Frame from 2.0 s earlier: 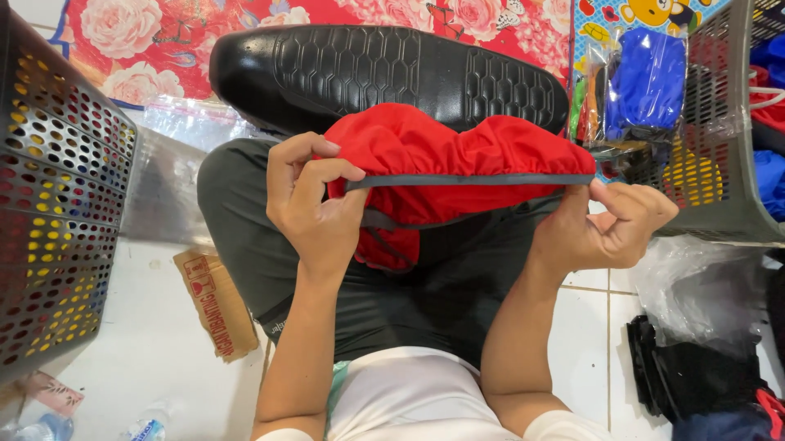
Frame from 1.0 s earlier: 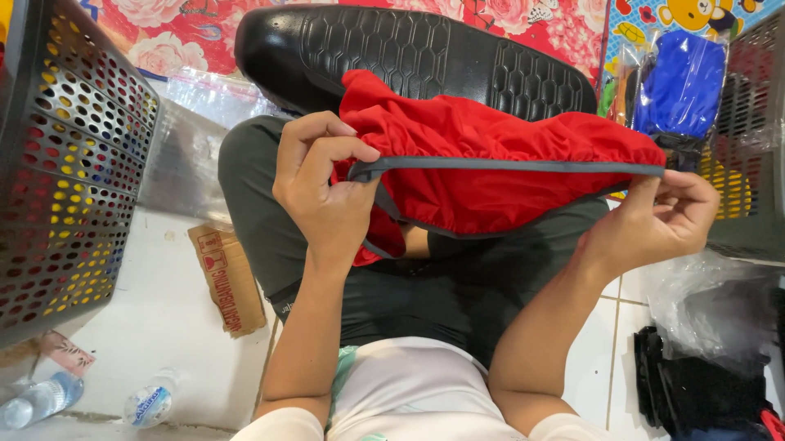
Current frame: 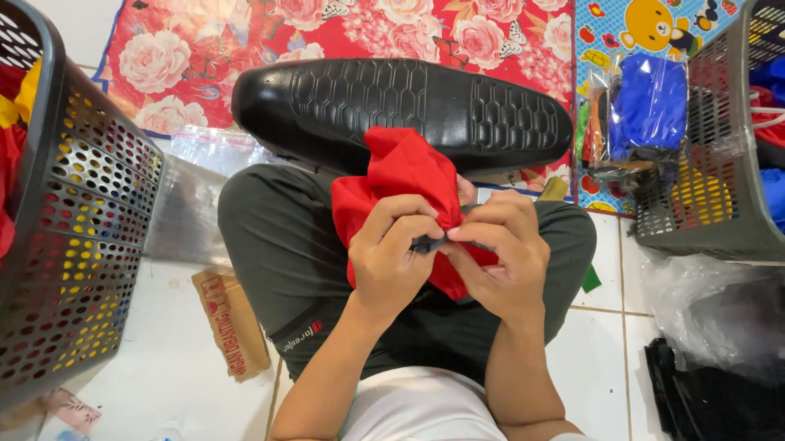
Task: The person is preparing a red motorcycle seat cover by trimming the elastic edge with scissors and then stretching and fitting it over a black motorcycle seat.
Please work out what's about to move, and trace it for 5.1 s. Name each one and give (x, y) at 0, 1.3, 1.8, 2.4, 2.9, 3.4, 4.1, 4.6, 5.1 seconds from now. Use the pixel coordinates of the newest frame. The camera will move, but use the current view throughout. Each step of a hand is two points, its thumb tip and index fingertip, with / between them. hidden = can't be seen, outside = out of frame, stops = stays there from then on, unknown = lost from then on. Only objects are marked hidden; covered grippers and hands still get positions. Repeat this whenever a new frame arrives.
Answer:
red seat cover with grey elastic edge: (405, 184) (427, 187) (422, 191) (417, 192) (415, 189) (412, 189) stops
left hand: (432, 209)/(440, 234) (464, 251)/(465, 232) (449, 239)/(445, 223) (449, 240)/(452, 224) (446, 239)/(452, 217) (452, 240)/(461, 216) (441, 227)/(439, 215) stops
right hand: (438, 232)/(450, 227) (488, 218)/(487, 243) (476, 211)/(483, 232) (479, 213)/(485, 233) (479, 216)/(489, 230) (461, 218)/(479, 228) (464, 213)/(461, 220) (460, 214)/(462, 213) (454, 213)/(463, 217)

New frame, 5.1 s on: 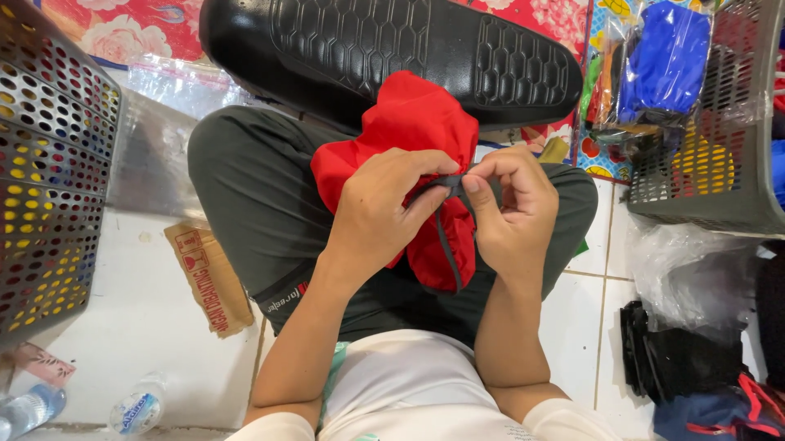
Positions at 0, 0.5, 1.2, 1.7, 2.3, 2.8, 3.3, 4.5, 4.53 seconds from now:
red seat cover with grey elastic edge: (411, 138) (411, 138) (429, 202) (412, 138) (459, 181) (457, 188) (428, 192) (477, 188) (477, 188)
left hand: (448, 183)/(449, 167) (448, 178)/(450, 165) (431, 168)/(447, 155) (453, 192)/(456, 152) (410, 150)/(423, 148) (417, 176)/(422, 170) (405, 181)/(423, 184) (399, 143)/(419, 127) (398, 143)/(418, 128)
right hand: (463, 171)/(471, 176) (458, 177)/(476, 158) (486, 167)/(484, 149) (452, 189)/(464, 161) (511, 161)/(529, 176) (510, 164)/(535, 171) (454, 219)/(480, 177) (558, 154)/(573, 200) (559, 154)/(573, 199)

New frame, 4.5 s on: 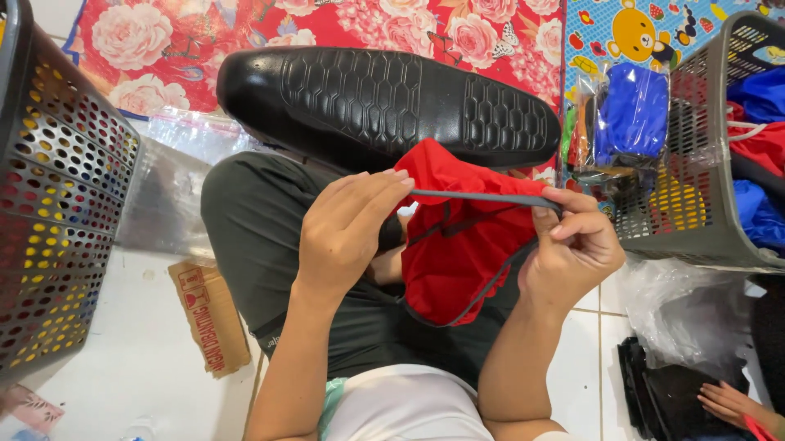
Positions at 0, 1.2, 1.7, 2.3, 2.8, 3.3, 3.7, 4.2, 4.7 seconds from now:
red seat cover with grey elastic edge: (464, 227) (457, 223) (476, 221) (469, 226) (460, 222) (442, 230) (446, 232) (449, 230) (443, 202)
left hand: (393, 189)/(410, 176) (374, 179)/(352, 167) (370, 182)/(349, 172) (382, 186)/(378, 178) (385, 185)/(392, 179) (380, 214)/(391, 188) (386, 213)/(398, 186) (390, 217)/(398, 193) (413, 247)/(430, 214)
right hand: (535, 196)/(551, 236) (543, 188)/(556, 232) (531, 194)/(599, 165) (535, 191)/(663, 179) (529, 199)/(623, 147) outside (603, 434)/(543, 419) (590, 426)/(508, 400) (417, 256)/(428, 232)

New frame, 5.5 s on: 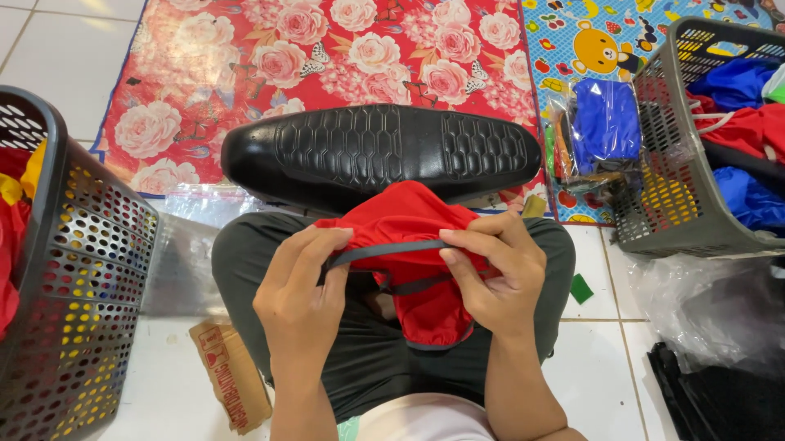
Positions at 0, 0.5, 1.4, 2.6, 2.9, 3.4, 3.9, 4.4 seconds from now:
red seat cover with grey elastic edge: (415, 251) (407, 231) (383, 237) (394, 234) (410, 245) (417, 262) (412, 265) (421, 267)
left hand: (340, 261)/(341, 233) (288, 214)/(275, 190) (379, 203)/(362, 190) (339, 196)/(336, 171) (367, 211)/(368, 187) (409, 249)/(411, 257) (405, 219)/(394, 252) (415, 228)/(424, 238)
right hand: (440, 252)/(447, 232) (482, 216)/(496, 211) (394, 238)/(418, 225) (483, 220)/(488, 217) (514, 230)/(485, 205) (464, 233)/(464, 229) (469, 211)/(477, 195) (484, 201)/(499, 178)

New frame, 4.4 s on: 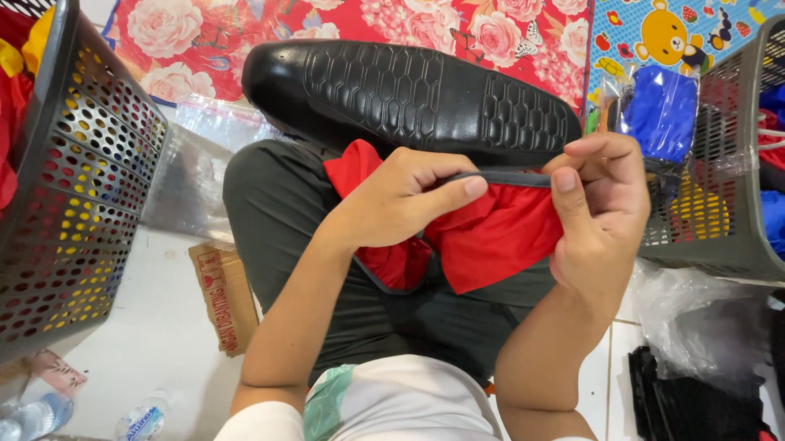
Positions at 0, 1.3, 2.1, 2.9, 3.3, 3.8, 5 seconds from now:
red seat cover with grey elastic edge: (466, 233) (434, 236) (455, 215) (439, 203) (449, 205) (443, 204) (432, 210)
small black-handled scissors: hidden hidden hidden hidden hidden (546, 346) (544, 266)
left hand: (472, 188)/(477, 201) (477, 185)/(487, 160) (444, 173)/(452, 166) (444, 179)/(451, 199) (469, 208)/(477, 217) (480, 213)/(495, 211) (493, 232)/(502, 229)
right hand: (554, 174)/(577, 151) (480, 210)/(488, 179) (529, 169)/(561, 157) (591, 199)/(623, 187) (535, 326)/(564, 325) (540, 343)/(548, 340) (519, 288)/(557, 268)

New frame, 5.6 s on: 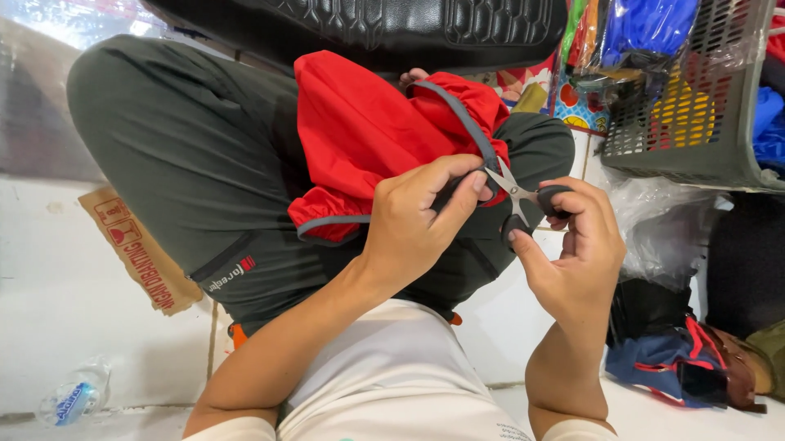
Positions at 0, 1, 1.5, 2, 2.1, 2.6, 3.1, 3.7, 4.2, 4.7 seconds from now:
red seat cover with grey elastic edge: (386, 135) (377, 134) (372, 132) (365, 132) (365, 133) (368, 132) (366, 134) (360, 133) stops
left hand: (482, 177)/(488, 167) (474, 174)/(472, 160) (473, 176)/(472, 162) (465, 173)/(465, 162) (465, 174)/(465, 163) (469, 180)/(470, 173) (469, 178)/(468, 171) (462, 174)/(465, 160) stops
right hand: (504, 221)/(543, 202) (502, 230)/(530, 212) (507, 224)/(533, 212) (503, 228)/(524, 220) (510, 222)/(535, 215) (494, 226)/(523, 212) (501, 216)/(526, 211) (498, 217)/(529, 204) (504, 213)/(541, 201) (501, 218)/(533, 203)

